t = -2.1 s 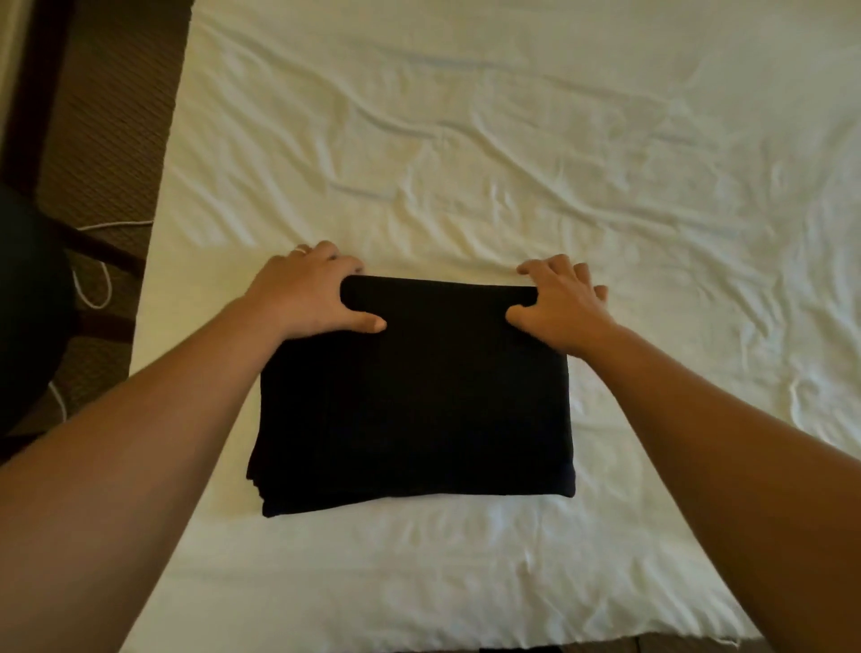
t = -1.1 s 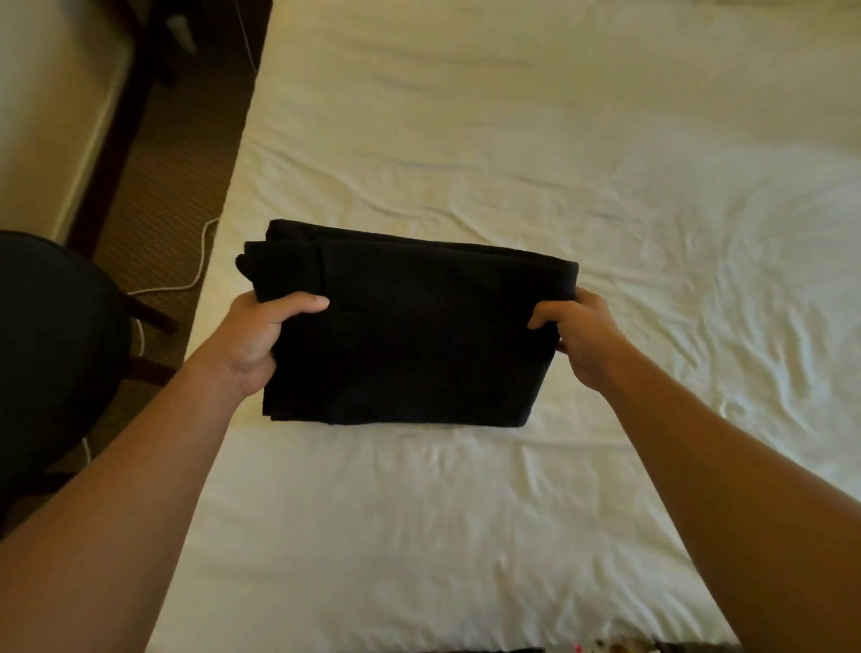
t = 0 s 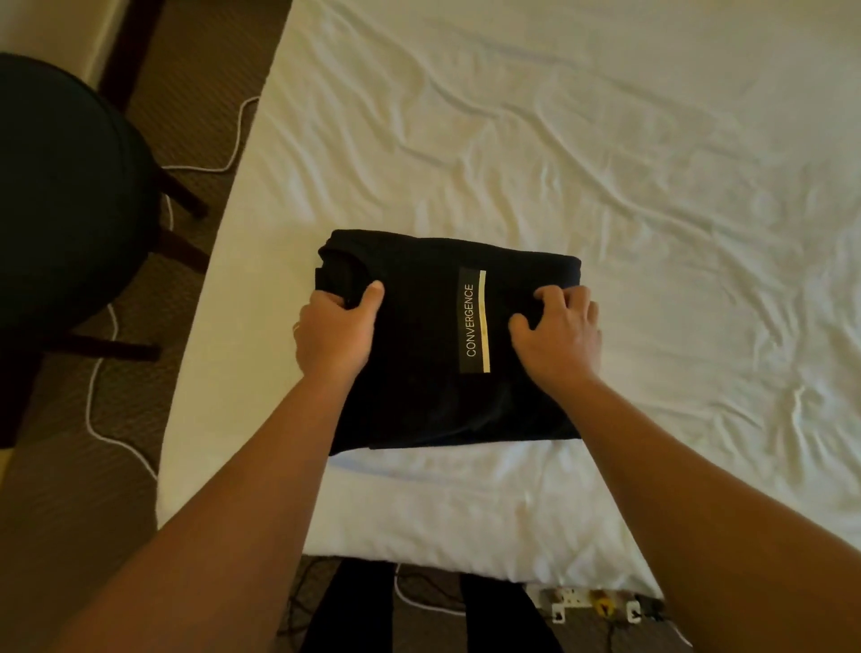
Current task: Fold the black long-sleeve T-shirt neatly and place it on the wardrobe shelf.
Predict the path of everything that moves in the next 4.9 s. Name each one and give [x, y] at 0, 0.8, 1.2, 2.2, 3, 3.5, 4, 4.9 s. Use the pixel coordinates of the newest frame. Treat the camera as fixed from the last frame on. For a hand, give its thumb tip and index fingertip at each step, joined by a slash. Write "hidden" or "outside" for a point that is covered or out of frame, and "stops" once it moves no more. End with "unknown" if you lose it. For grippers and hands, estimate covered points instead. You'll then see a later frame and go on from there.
folded black long-sleeve T-shirt: [451, 342] [441, 348] [434, 358] [446, 361] [322, 142] hidden hidden hidden
left hand: [376, 278]/[347, 305] [331, 277]/[329, 317] [327, 315]/[319, 338] [379, 320]/[359, 339] outside unknown
right hand: [517, 313]/[537, 292] [498, 336]/[519, 307] [475, 398]/[501, 335] [533, 340]/[547, 354] [671, 61]/[701, 60] unknown

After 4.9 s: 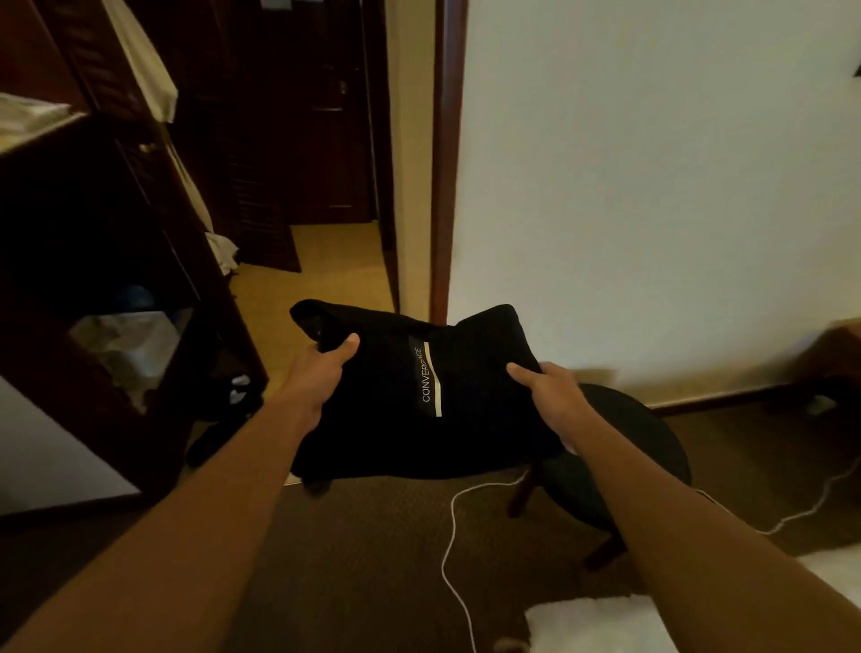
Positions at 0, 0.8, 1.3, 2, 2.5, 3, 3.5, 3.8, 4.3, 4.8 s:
folded black long-sleeve T-shirt: [424, 397] [322, 267] [291, 223] [280, 174] [262, 151] [225, 134] [186, 134] [153, 147] [143, 209] [121, 223]
left hand: [358, 334]/[358, 342] [263, 240]/[264, 242] [244, 205]/[239, 215] [242, 164]/[239, 170] [226, 144]/[222, 149] [187, 127]/[185, 131] [150, 128]/[150, 134] [118, 145]/[114, 149] [117, 210]/[114, 210] [98, 226]/[91, 226]
right hand: [511, 363]/[510, 375] [380, 236]/[381, 249] [336, 198]/[337, 202] [310, 155]/[312, 161] [285, 136]/[288, 137] [244, 117]/[249, 123] [194, 117]/[197, 123] [159, 128]/[161, 134] [139, 190]/[141, 195] [124, 203]/[122, 205]

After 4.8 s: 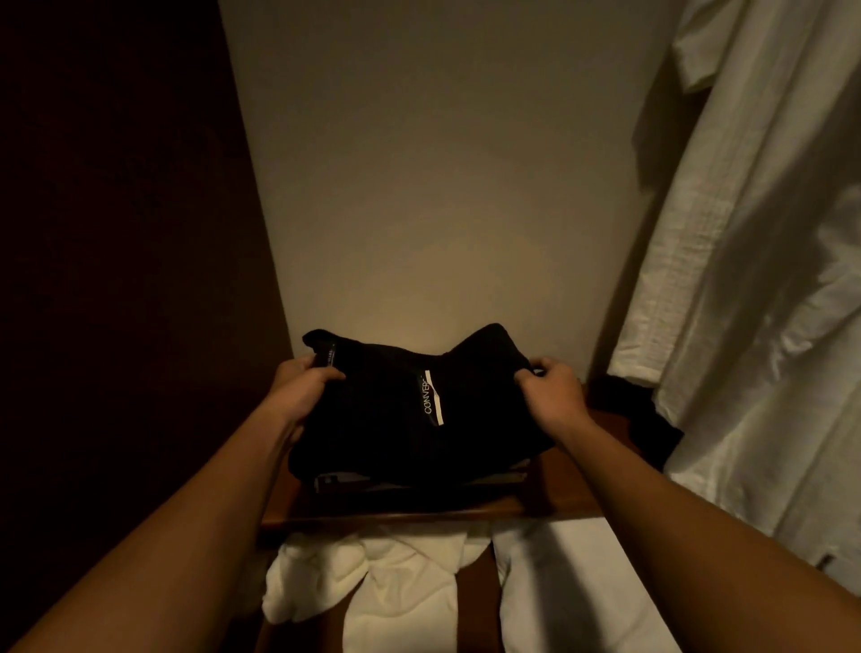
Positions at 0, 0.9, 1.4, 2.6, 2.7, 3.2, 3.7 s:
folded black long-sleeve T-shirt: [424, 411] [424, 393] stops
left hand: [342, 377]/[345, 364] [358, 372]/[347, 369] [411, 363]/[399, 344] [367, 442]/[355, 450] [381, 406]/[360, 426] [363, 374]/[345, 378] [372, 374]/[358, 363]
right hand: [521, 374]/[518, 372] [501, 364]/[510, 350] [449, 365]/[456, 344] [484, 437]/[485, 434] [474, 416]/[483, 423] [470, 371]/[474, 361] [470, 392]/[483, 367]

